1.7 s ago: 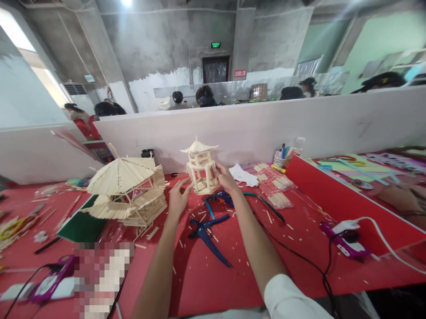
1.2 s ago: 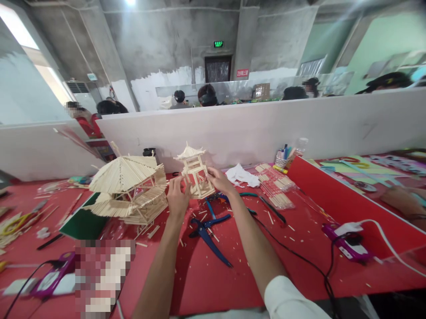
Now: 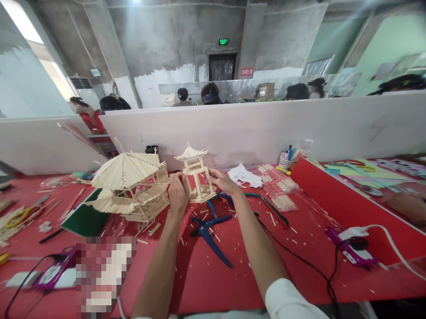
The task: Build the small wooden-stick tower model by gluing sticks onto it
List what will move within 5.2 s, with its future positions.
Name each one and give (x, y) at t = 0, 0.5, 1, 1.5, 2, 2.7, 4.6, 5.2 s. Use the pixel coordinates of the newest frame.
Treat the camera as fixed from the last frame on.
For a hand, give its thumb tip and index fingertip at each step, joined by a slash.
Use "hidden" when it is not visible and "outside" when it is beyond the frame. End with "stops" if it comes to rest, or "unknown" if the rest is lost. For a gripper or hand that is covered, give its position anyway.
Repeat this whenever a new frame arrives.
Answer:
small wooden-stick tower model: (196, 175) (208, 165) (200, 168) (196, 167) (201, 165) (211, 169) hidden (208, 165)
left hand: (183, 176)/(185, 177) (183, 186)/(184, 187) (196, 179)/(194, 175) (189, 176)/(188, 178) (188, 178)/(187, 173) (197, 181)/(194, 177) (191, 179)/(184, 182) (200, 183)/(199, 182)
right hand: (205, 178)/(205, 179) (214, 172)/(214, 172) (203, 176)/(205, 177) (199, 181)/(199, 179) (208, 177)/(208, 179) (218, 172)/(214, 168) unknown

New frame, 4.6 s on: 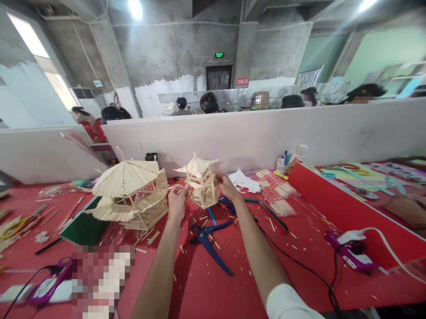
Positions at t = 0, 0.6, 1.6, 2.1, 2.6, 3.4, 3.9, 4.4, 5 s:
small wooden-stick tower model: hidden (206, 172) (195, 182) stops
left hand: (190, 185)/(183, 189) (199, 189)/(199, 188) unknown

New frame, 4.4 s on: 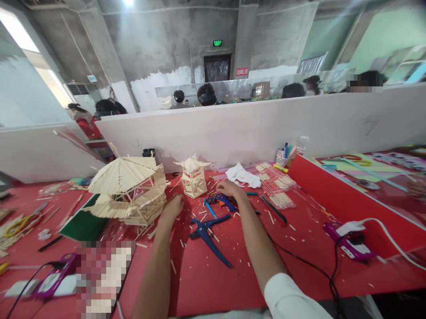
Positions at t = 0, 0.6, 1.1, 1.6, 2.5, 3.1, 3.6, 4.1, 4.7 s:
large wooden-stick pavilion model: (129, 192) (129, 192) (129, 192) (129, 192) (132, 192) (138, 188) stops
left hand: (181, 205)/(184, 202) (179, 217)/(180, 211) (146, 234)/(151, 226) (141, 215)/(135, 220) (135, 227)/(135, 216) (144, 218)/(147, 214) (147, 216)/(149, 215) (146, 220)/(143, 214) (148, 213)/(144, 214)
right hand: (218, 192)/(217, 193) (215, 192)/(212, 192) (215, 191)/(211, 191) (204, 196)/(200, 197) (155, 198)/(155, 195) (165, 192)/(164, 193) (212, 199)/(213, 198) (228, 207)/(229, 204) (223, 209)/(223, 209)

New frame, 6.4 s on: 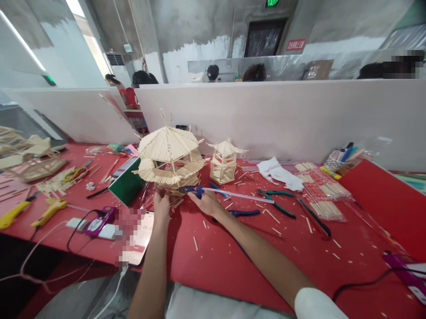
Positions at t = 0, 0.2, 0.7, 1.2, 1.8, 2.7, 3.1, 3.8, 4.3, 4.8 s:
blue hot glue gun: (196, 191) (198, 191) (198, 192) (198, 190) (198, 190) (248, 190) (257, 191) (260, 194) stops
left hand: (170, 189)/(167, 188) (170, 190)/(167, 188) (172, 189)/(168, 188) (172, 190)/(168, 188) (172, 189)/(168, 188) (150, 193)/(147, 191) (165, 189)/(165, 186) unknown
right hand: (190, 193)/(190, 196) (191, 193)/(191, 196) (192, 194)/(192, 197) (191, 193)/(192, 197) (190, 193)/(191, 197) (242, 204)/(245, 201) (253, 200)/(255, 201) (222, 189)/(223, 187) (194, 169)/(191, 167) (194, 160)/(191, 160)

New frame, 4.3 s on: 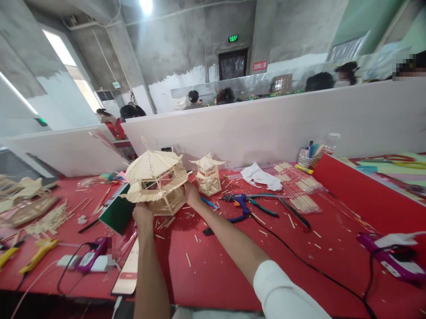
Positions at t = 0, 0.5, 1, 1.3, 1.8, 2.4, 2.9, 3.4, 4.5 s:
left hand: (150, 199)/(148, 200) (144, 195)/(148, 197) (146, 196)/(151, 196) (147, 196)/(150, 194) (145, 191)/(152, 197) (145, 190)/(151, 197) (144, 195)/(150, 196) stops

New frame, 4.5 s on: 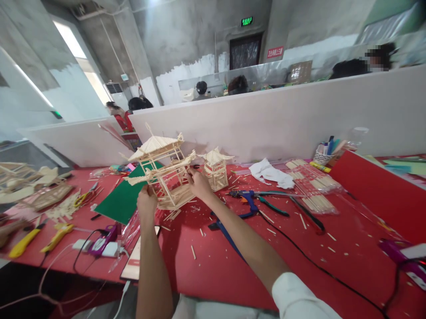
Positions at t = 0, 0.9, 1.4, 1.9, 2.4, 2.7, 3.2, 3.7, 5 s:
short wooden stick: hidden hidden hidden hidden hidden hidden hidden (224, 210) (215, 184)
left hand: (151, 187)/(155, 186) (152, 189)/(154, 189) (158, 193)/(157, 189) unknown
right hand: (187, 175)/(186, 177) (189, 179)/(189, 182) (189, 182)/(185, 181) (187, 186)/(184, 183) (216, 198)/(215, 202) (231, 201)/(230, 205) (235, 200)/(231, 202) (228, 205)/(224, 206) (216, 183)/(212, 184)

